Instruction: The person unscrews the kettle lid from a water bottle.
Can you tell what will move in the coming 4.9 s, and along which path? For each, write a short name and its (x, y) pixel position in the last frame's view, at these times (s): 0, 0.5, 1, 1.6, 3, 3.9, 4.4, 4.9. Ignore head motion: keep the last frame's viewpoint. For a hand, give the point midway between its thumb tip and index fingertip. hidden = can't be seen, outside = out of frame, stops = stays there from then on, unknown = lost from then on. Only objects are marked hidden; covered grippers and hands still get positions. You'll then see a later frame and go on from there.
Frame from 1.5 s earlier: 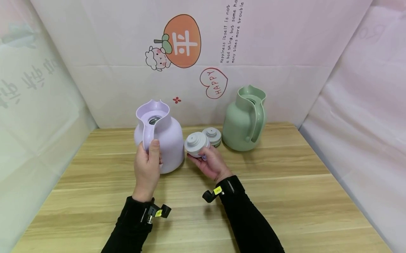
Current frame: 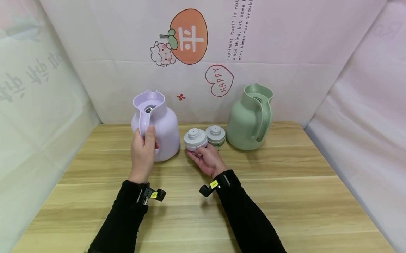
purple thermos kettle: (157, 127) (156, 125) (154, 122) (152, 119) stops
left hand: (156, 131) (154, 127) (150, 123) (148, 118) stops
right hand: (199, 145) (197, 145) (197, 145) (196, 144) (193, 143) (194, 146) (192, 150) (192, 151)

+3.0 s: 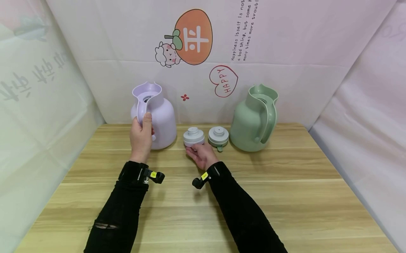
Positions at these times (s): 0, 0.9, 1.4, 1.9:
right hand: (197, 144) (197, 147) (195, 151) (195, 152)

